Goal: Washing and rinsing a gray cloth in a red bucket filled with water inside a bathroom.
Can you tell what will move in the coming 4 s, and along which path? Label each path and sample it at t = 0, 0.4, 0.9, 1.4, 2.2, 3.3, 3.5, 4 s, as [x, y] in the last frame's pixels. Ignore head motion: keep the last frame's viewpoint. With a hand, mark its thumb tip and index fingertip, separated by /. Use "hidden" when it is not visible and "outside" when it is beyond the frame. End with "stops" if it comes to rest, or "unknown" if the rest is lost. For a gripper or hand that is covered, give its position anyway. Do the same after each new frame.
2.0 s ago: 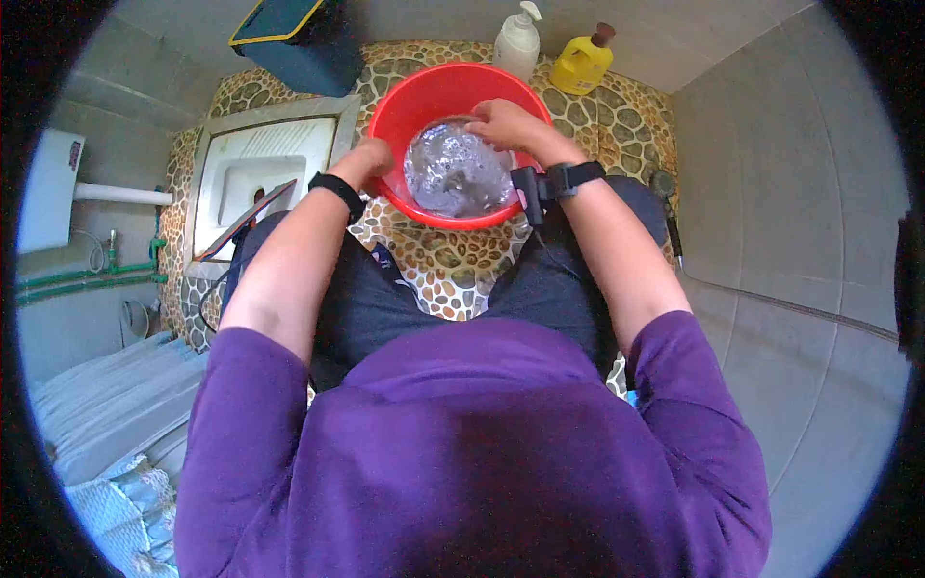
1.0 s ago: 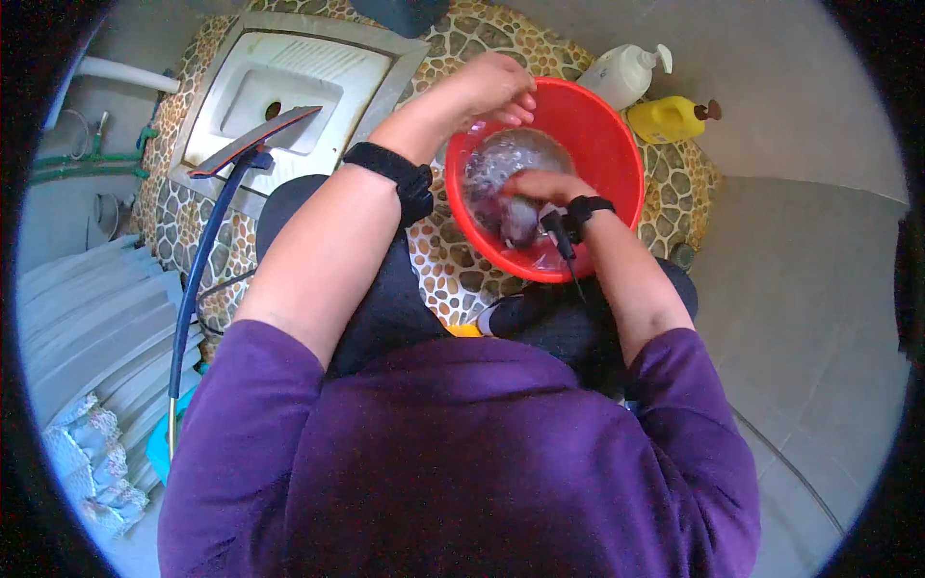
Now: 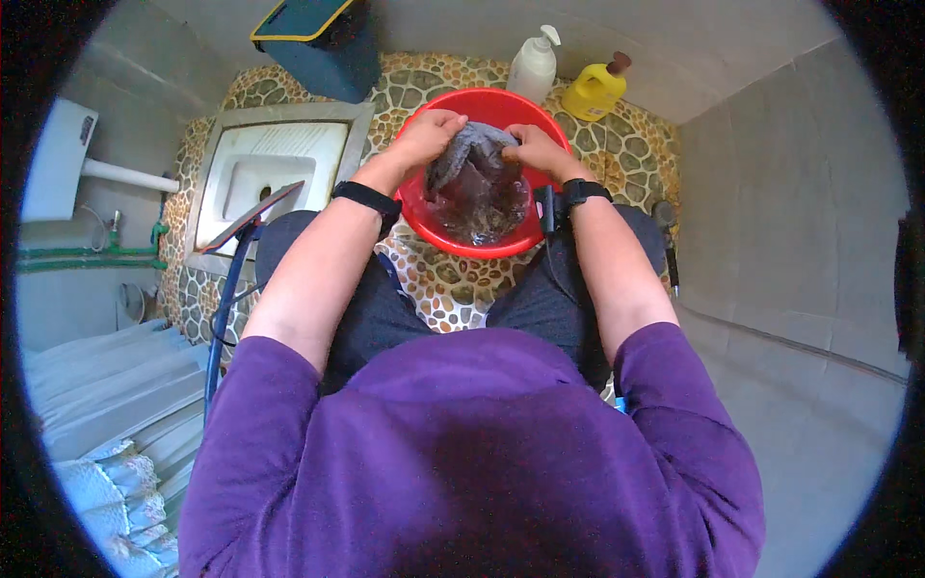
gray cloth: [474, 150] [489, 174] [478, 153] [457, 163] [481, 180] [472, 154] [473, 148] [473, 158]
left hand: [467, 121]/[469, 131] [457, 127]/[456, 132] [455, 146]/[457, 157] [434, 158]/[444, 172] [457, 145]/[474, 151] [458, 131]/[474, 132] [449, 123]/[471, 124] [454, 153]/[451, 143]
right hand: [506, 156]/[499, 145] [515, 161]/[514, 158] [500, 143]/[501, 140] [465, 162]/[460, 163] [485, 160]/[496, 168] [487, 151]/[485, 157] [484, 150]/[470, 160] [506, 147]/[495, 142]

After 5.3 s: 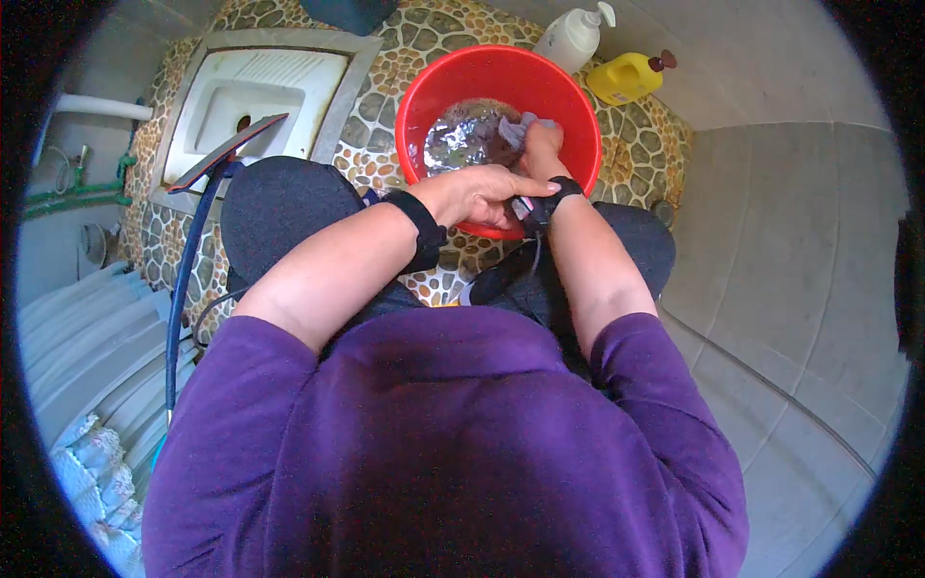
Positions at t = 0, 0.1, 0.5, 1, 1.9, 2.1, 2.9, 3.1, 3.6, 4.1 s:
gray cloth: [515, 133] [538, 129] [465, 134] [516, 132] [513, 133] [518, 112] [471, 147] [470, 151] [482, 154] [477, 161]
left hand: [560, 190]/[555, 200] [571, 196]/[565, 204] [557, 209]/[553, 216] [563, 211]/[560, 218] [476, 108]/[484, 110] [466, 113]/[472, 119] [479, 121]/[480, 122] [480, 123]/[482, 124] [488, 124]/[488, 124] [484, 132]/[480, 131]
right hand: [538, 120]/[545, 118] [542, 120]/[557, 112] [492, 141]/[486, 120] [526, 152]/[533, 140] [540, 121]/[535, 116] [535, 109]/[522, 93] [674, 27]/outside [672, 19]/outside [703, 8]/outside [566, 57]/[568, 67]

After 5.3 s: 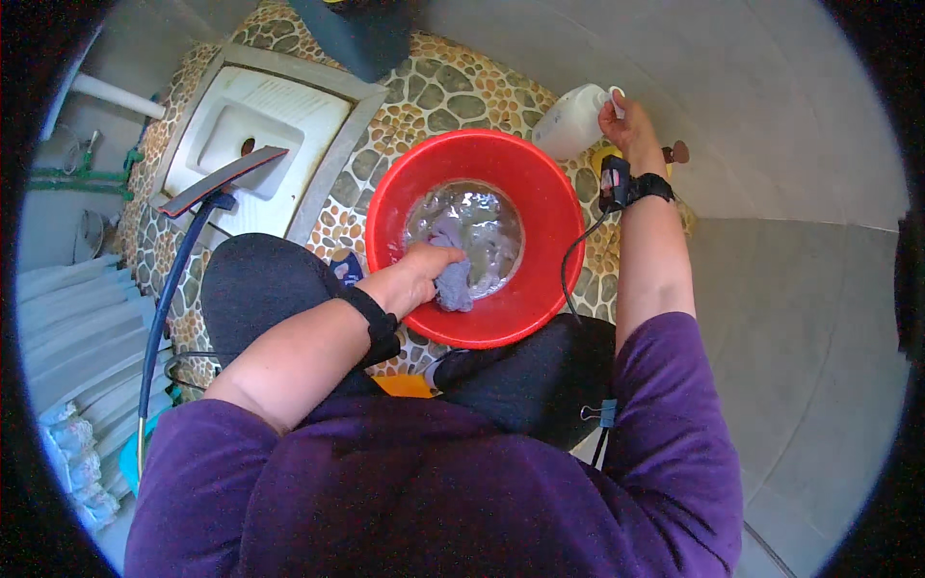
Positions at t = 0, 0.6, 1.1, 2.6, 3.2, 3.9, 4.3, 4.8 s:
gray cloth: [452, 275] [450, 254] [470, 231] [493, 205] [472, 223] [471, 224] [500, 212] [492, 227]
left hand: [463, 251]/[459, 247] [465, 227]/[460, 221] [476, 229]/[480, 220] [498, 216]/[506, 192] [485, 238]/[506, 220] [459, 177]/[483, 183] [463, 192]/[464, 188] [447, 166]/[479, 178]
right hand: [614, 89]/[611, 96] [617, 94]/[615, 99] [616, 89]/[612, 96] [664, 124]/[634, 131] [507, 194]/[519, 168] [481, 233]/[496, 212] [543, 212]/[538, 200] [541, 222]/[526, 204]

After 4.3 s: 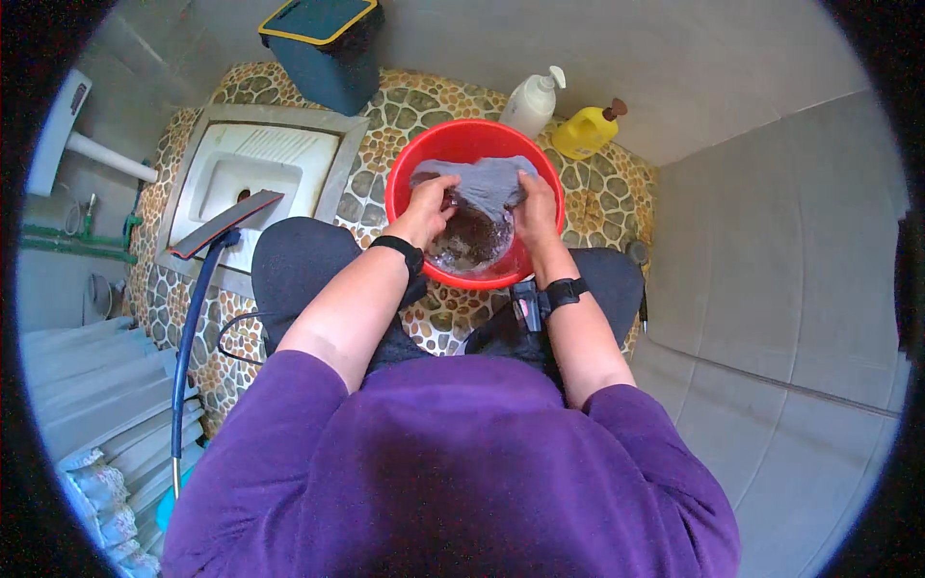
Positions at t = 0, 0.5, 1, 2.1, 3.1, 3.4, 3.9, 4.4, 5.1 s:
gray cloth: [484, 184] [481, 195] [474, 216] [483, 189] [492, 191] [472, 166] [475, 178] [484, 187] [479, 177]
left hand: [451, 175]/[450, 175] [434, 159]/[460, 164] [470, 190]/[479, 191] [440, 143]/[458, 148] [456, 155]/[474, 156] [438, 144]/[450, 146] [428, 154]/[447, 161] [456, 157]/[475, 167] [445, 142]/[463, 149]
right hand: [518, 173]/[511, 167] [518, 174]/[503, 167] [471, 179]/[485, 178] [503, 161]/[480, 167] [494, 182]/[489, 187] [504, 162]/[491, 165] [523, 156]/[508, 153] [528, 158]/[505, 162] [527, 166]/[519, 160]

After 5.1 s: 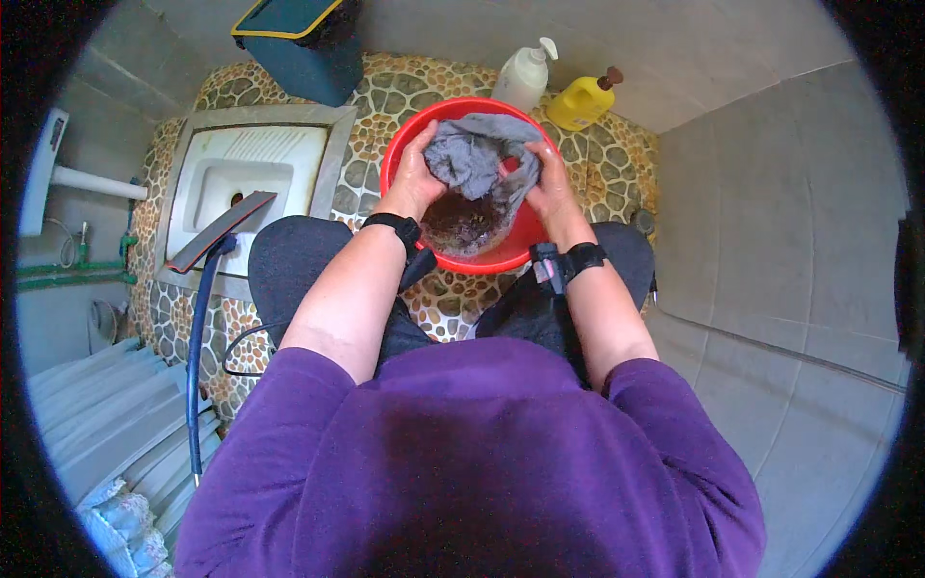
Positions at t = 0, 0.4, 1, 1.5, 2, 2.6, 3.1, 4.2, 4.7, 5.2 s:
gray cloth: [474, 156] [464, 186] [483, 178] [477, 173] [472, 168] [481, 169] [467, 178] [452, 129] [463, 143] [448, 152]
left hand: [435, 123]/[455, 128] [446, 156]/[464, 159] [467, 139]/[481, 147] [459, 139]/[480, 145] [448, 142]/[469, 144] [460, 141]/[478, 147] [451, 149]/[466, 155] [427, 117]/[446, 118] [438, 105]/[464, 106] [437, 146]/[445, 148]
right hand: [524, 141]/[516, 135] [467, 162]/[484, 164] [496, 146]/[491, 154] [480, 123]/[486, 128] [550, 36]/[548, 51] [532, 44]/[532, 51] [537, 44]/[533, 52] [431, 144]/[433, 111] [539, 119]/[493, 115] [437, 164]/[453, 151]

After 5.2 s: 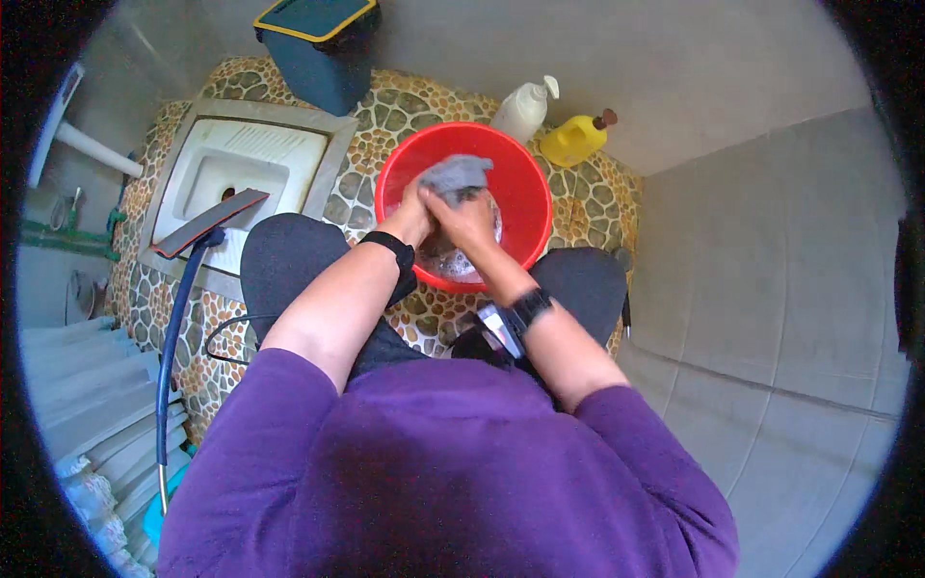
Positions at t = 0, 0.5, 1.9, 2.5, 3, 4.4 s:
gray cloth: [454, 176] [463, 186] [497, 166] [476, 188] [461, 181] [464, 169]
left hand: [444, 169]/[451, 173] [455, 175]/[468, 184] [437, 161]/[461, 191] [440, 150]/[480, 172] [436, 148]/[463, 155] [447, 135]/[462, 139]
right hand: [443, 187]/[458, 177] [465, 182]/[476, 186] [499, 173]/[495, 161] [489, 174]/[494, 165] [450, 176]/[480, 159] [496, 174]/[484, 167]

